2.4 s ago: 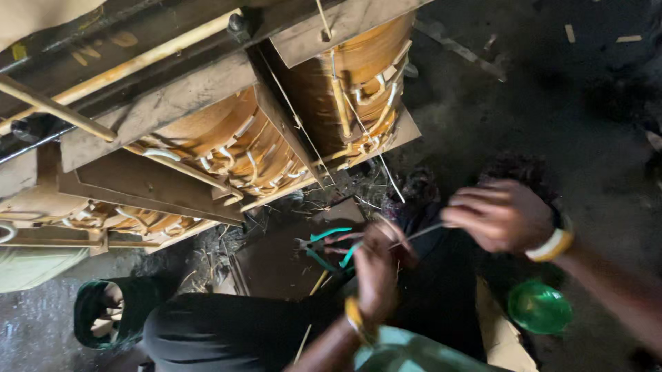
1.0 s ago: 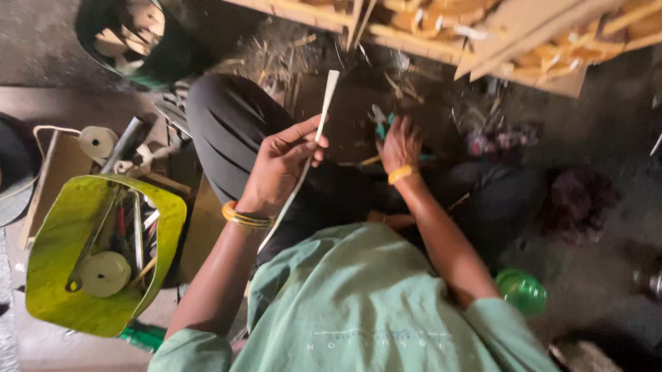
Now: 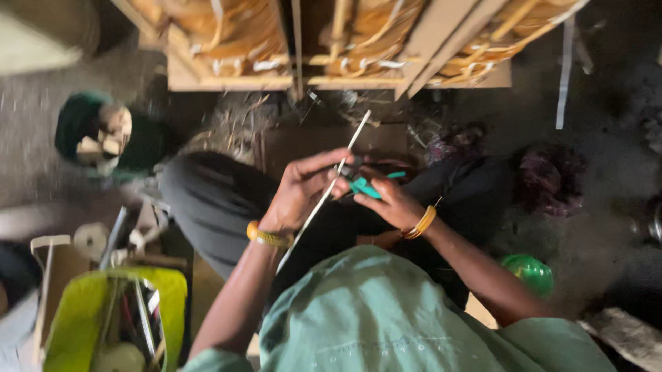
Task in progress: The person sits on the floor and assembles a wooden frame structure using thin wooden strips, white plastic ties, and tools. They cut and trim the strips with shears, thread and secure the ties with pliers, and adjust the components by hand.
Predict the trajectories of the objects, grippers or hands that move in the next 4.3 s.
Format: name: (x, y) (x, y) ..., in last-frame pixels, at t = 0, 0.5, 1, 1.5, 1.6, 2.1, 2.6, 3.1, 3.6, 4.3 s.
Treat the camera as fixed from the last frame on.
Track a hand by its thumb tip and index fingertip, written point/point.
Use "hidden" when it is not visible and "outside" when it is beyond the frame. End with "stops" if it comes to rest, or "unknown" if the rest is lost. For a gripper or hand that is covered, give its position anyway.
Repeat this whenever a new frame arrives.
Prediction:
teal-handled cutting pliers: (364, 183) (362, 198) (382, 185) stops
long white sleeving tube: (323, 196) (324, 217) hidden hidden hidden hidden hidden hidden (400, 188) (400, 188)
short white sleeve piece: hidden hidden (422, 162) (540, 154) (545, 153) (549, 156) (566, 78) (566, 40) (550, 14) outside
thin coil lead wire: (565, 72) (565, 72) (565, 72) (567, 51) (565, 52) (553, 53) (557, 8) outside (543, 79) (554, 79)
left hand: (335, 176)/(345, 156) (332, 197)/(344, 180) (388, 203)/(405, 184) (525, 99)/(536, 97) (521, 99)/(532, 99) (512, 104)/(522, 103) (526, 50)/(536, 43) (530, 43)/(531, 35) (515, 41)/(525, 37) (515, 85)/(554, 54)
right hand: (356, 199)/(351, 172) (348, 212)/(348, 197) (410, 164)/(402, 149) (503, 152)/(516, 133) (503, 154)/(515, 134) (504, 153)/(511, 133) (536, 60)/(546, 54) (531, 79)/(536, 65) (518, 81)/(509, 76) (542, 59)/(528, 54)

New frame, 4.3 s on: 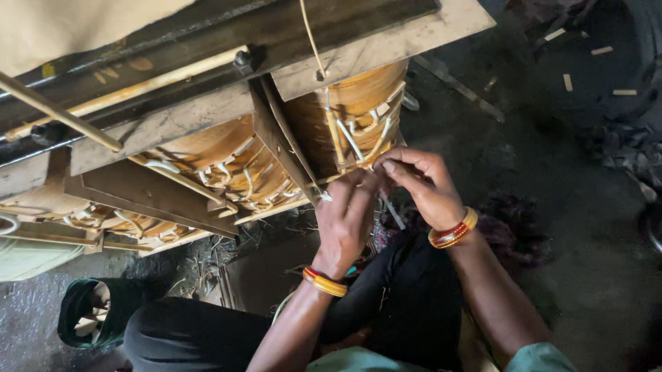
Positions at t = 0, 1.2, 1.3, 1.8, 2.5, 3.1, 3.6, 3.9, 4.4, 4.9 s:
teal-handled cutting pliers: (352, 271) (352, 271) (352, 271) (352, 271) (305, 294) (316, 182) (305, 183) (288, 232) hidden hidden
thin coil lead wire: (381, 191) (316, 116) (316, 116) (319, 120) (324, 126) (316, 122) (321, 126) (316, 117) (316, 117) (328, 108)
left hand: (371, 194)/(379, 170) (286, 123)/(288, 120) (287, 126)/(288, 118) unknown
right hand: (387, 166)/(377, 165) (352, 115)/(344, 107) (352, 115)/(344, 105) (363, 205)/(358, 202) (296, 294)/(302, 285) (293, 200)/(286, 185) (286, 202)/(277, 188) (287, 258)/(285, 253) (367, 145)/(369, 122) (348, 110)/(340, 101)

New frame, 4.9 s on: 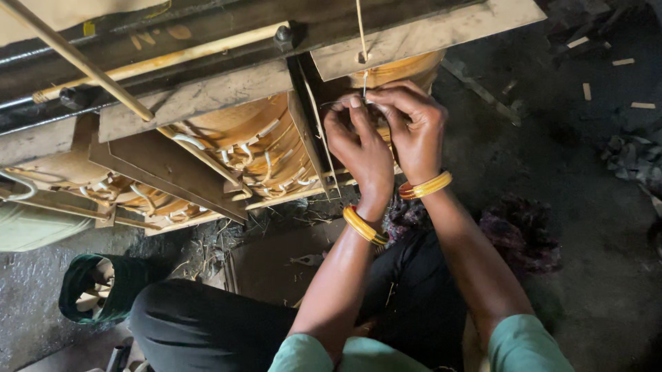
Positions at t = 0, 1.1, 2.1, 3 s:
thin coil lead wire: (362, 99) hidden (379, 89) (376, 80)
left hand: (354, 100)/(355, 102) (375, 101)/(370, 91) (381, 100)/(372, 95) (373, 98)/(373, 81)
right hand: (381, 102)/(374, 93) (349, 130)/(344, 121) (393, 99)/(408, 96) (389, 98)/(383, 81)

